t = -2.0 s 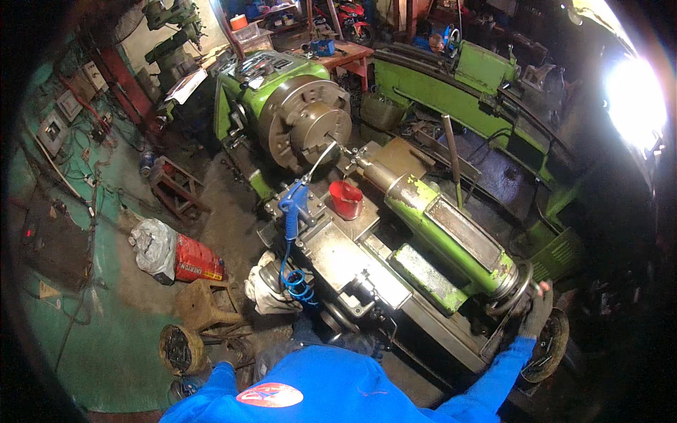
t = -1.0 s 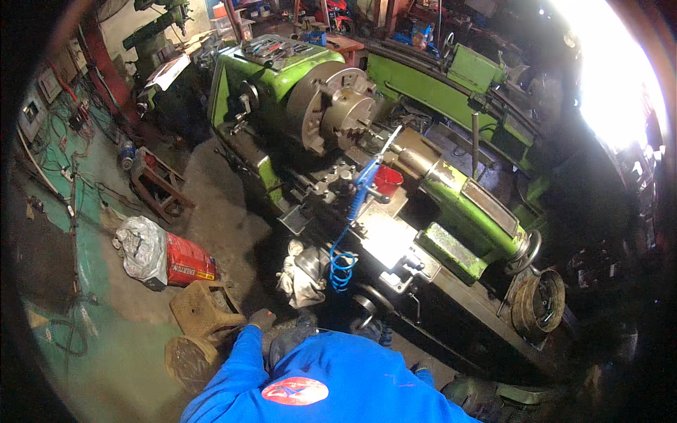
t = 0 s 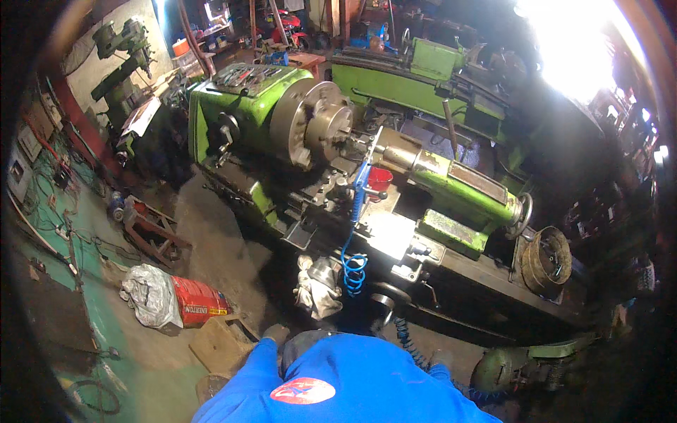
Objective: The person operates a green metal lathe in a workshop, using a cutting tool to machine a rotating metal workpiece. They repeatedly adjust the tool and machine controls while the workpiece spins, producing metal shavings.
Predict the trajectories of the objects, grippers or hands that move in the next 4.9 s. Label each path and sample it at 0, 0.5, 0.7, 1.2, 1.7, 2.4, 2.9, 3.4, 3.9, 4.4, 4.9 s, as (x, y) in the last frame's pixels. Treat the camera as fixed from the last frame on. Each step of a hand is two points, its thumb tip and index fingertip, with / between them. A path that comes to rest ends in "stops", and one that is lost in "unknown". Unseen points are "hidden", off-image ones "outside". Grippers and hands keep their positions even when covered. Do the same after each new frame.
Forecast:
bent metal control lever: hidden hidden hidden (265, 214) (265, 214) (265, 214) (265, 214) (265, 214) (270, 210) (266, 221) (256, 204)
left hand: (286, 335)/(283, 334) (269, 343)/(270, 343) (270, 325)/(271, 326) (259, 304)/(261, 303) (262, 313)/(257, 313) (266, 322)/(261, 322) (259, 322)/(255, 321) (261, 295)/(259, 294) (270, 220)/(272, 223) (272, 251)/(268, 239) (281, 239)/(279, 232)
right hand: (434, 352)/(437, 355) (425, 327)/(426, 328) (424, 339)/(426, 340) (387, 354)/(390, 355) (374, 369)/(380, 368) (384, 359)/(387, 360) (387, 364)/(390, 363) (362, 361)/(366, 365) (373, 378)/(379, 380) (382, 377)/(391, 378) (438, 274)/(447, 270)

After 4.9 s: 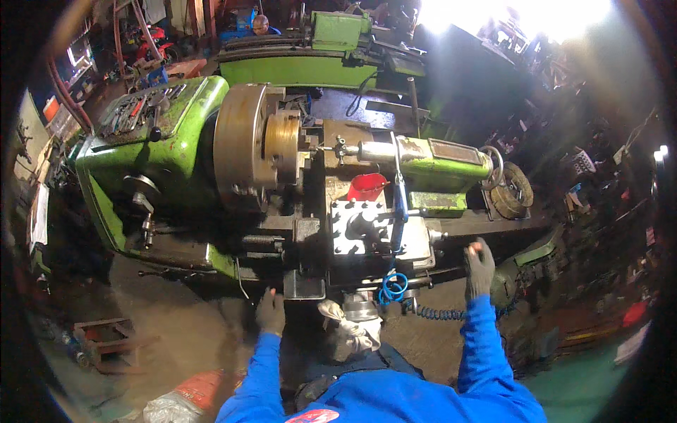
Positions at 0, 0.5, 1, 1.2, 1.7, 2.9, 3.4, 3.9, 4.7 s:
red-handled brush: hidden (374, 187) (386, 182) (387, 185) (374, 190) (374, 136) (323, 140) (324, 140) (319, 146)
left hand: (281, 296)/(270, 287) (347, 184)/(336, 182) (350, 186)/(343, 183) (353, 190)/(348, 185) (356, 191)/(353, 187) (364, 208)/(339, 195) (375, 225)/(355, 200) (376, 225)/(354, 200) (347, 240)/(326, 225)
right hand: (469, 252)/(472, 244) (386, 188)/(377, 178) (395, 187)/(391, 170) (398, 190)/(394, 174) (385, 200)/(376, 183) (392, 135)/(390, 132) (330, 131)/(329, 125) (332, 130)/(329, 127) (329, 140)/(327, 133)

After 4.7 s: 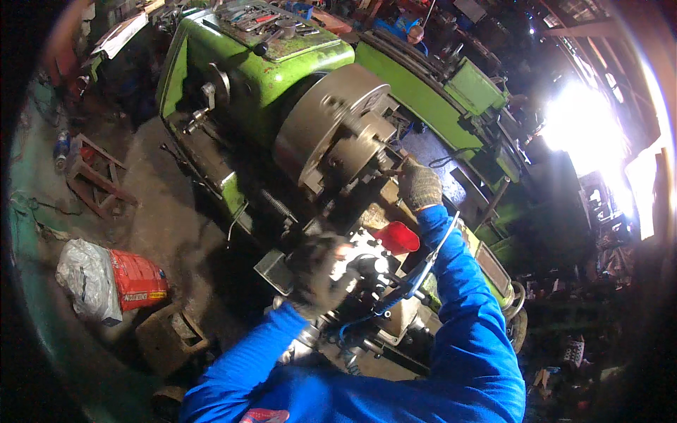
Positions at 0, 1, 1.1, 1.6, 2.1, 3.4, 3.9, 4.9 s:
red-handled brush: (391, 172) (405, 168) (401, 164) (401, 171) (392, 166) (398, 173) (390, 178) (396, 150)
bent metal control lever: (232, 225) (242, 205) (238, 203) (238, 204) (238, 205) (233, 225) (233, 219) (237, 210)
left hand: (349, 270)/(343, 244) (238, 211)/(238, 217) (242, 205)/(242, 210) (241, 202)/(243, 211) (241, 206)/(241, 211) (235, 273)/(229, 255) (235, 262)/(224, 248) (235, 212)/(228, 211)
right hand: (403, 174)/(407, 167) (410, 161)/(412, 158) (411, 157)/(410, 156) (410, 157)/(413, 160) (404, 162)/(401, 163) (412, 168)/(412, 165) (394, 198)/(398, 181) (406, 150)/(412, 158)

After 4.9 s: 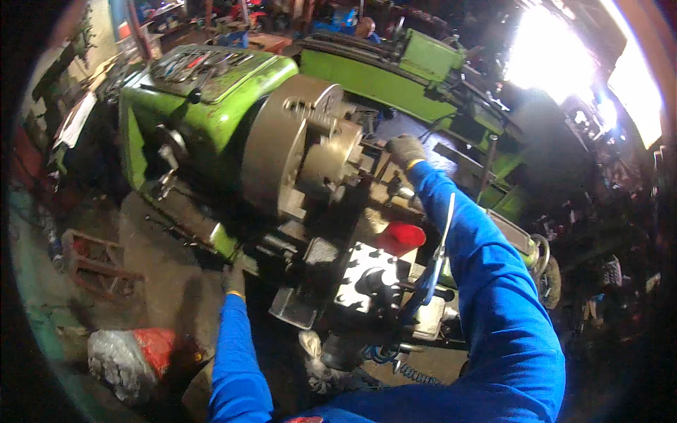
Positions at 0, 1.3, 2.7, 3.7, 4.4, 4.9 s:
red-handled brush: (376, 147) (371, 160) hidden hidden hidden hidden
left hand: (240, 259)/(233, 259) (248, 399)/(241, 396) (366, 275)/(352, 245) (353, 275)/(337, 246) (257, 341)/(245, 328) (268, 335)/(256, 322)
right hand: (386, 144)/(394, 150) (389, 147)/(390, 147) (545, 260)/(536, 259) (525, 277)/(534, 286) (479, 331)/(487, 323) (477, 335)/(483, 328)

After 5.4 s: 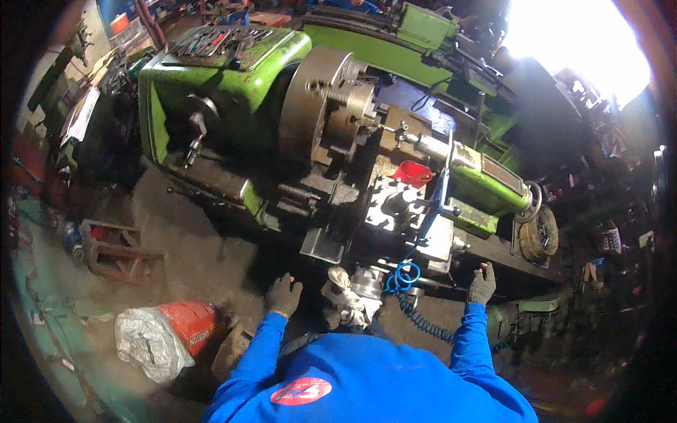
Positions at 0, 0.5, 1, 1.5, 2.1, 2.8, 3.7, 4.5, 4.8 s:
red plastic cup: (413, 174) (413, 174) (413, 174) (413, 174) (418, 180) (424, 185) (420, 179) (412, 175) (412, 175)
red-handled brush: hidden hidden hidden (416, 176) (414, 180) (428, 188) (420, 184) hidden hidden
left hand: (299, 286)/(289, 277) (271, 316)/(264, 313) (297, 261)/(290, 258) (394, 164)/(384, 158) (398, 172)/(394, 169) (403, 180)/(402, 175) (405, 173)/(399, 173) (285, 253)/(281, 252) (256, 256)/(263, 254)
right hand: (480, 269)/(484, 263) (443, 340)/(448, 339) (470, 293)/(476, 289) (425, 179)/(432, 164) (437, 192)/(440, 178) (434, 201)/(440, 187) (427, 192)/(429, 180) (451, 214)/(459, 203) (447, 304)/(454, 296)

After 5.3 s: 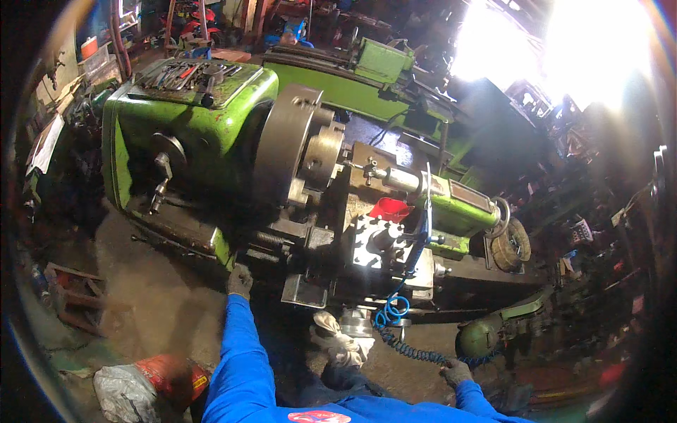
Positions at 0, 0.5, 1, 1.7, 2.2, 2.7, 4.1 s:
red-handled brush: hidden hidden hidden (395, 207) (407, 212) (396, 218) (359, 159)
bent metal control lever: (233, 263) (237, 280) (252, 262) stops
left hand: (240, 267)/(242, 269) (252, 310)/(242, 298) (311, 235)/(306, 224) (368, 212)/(362, 212) (376, 212)/(369, 213) (382, 214)/(379, 212) (270, 311)/(261, 309)
right hand: (441, 371)/(445, 366) (447, 355)/(452, 351) (429, 221)/(438, 207) (404, 214)/(401, 202) (415, 220)/(414, 203) (404, 231)/(400, 211) (373, 157)/(372, 151)

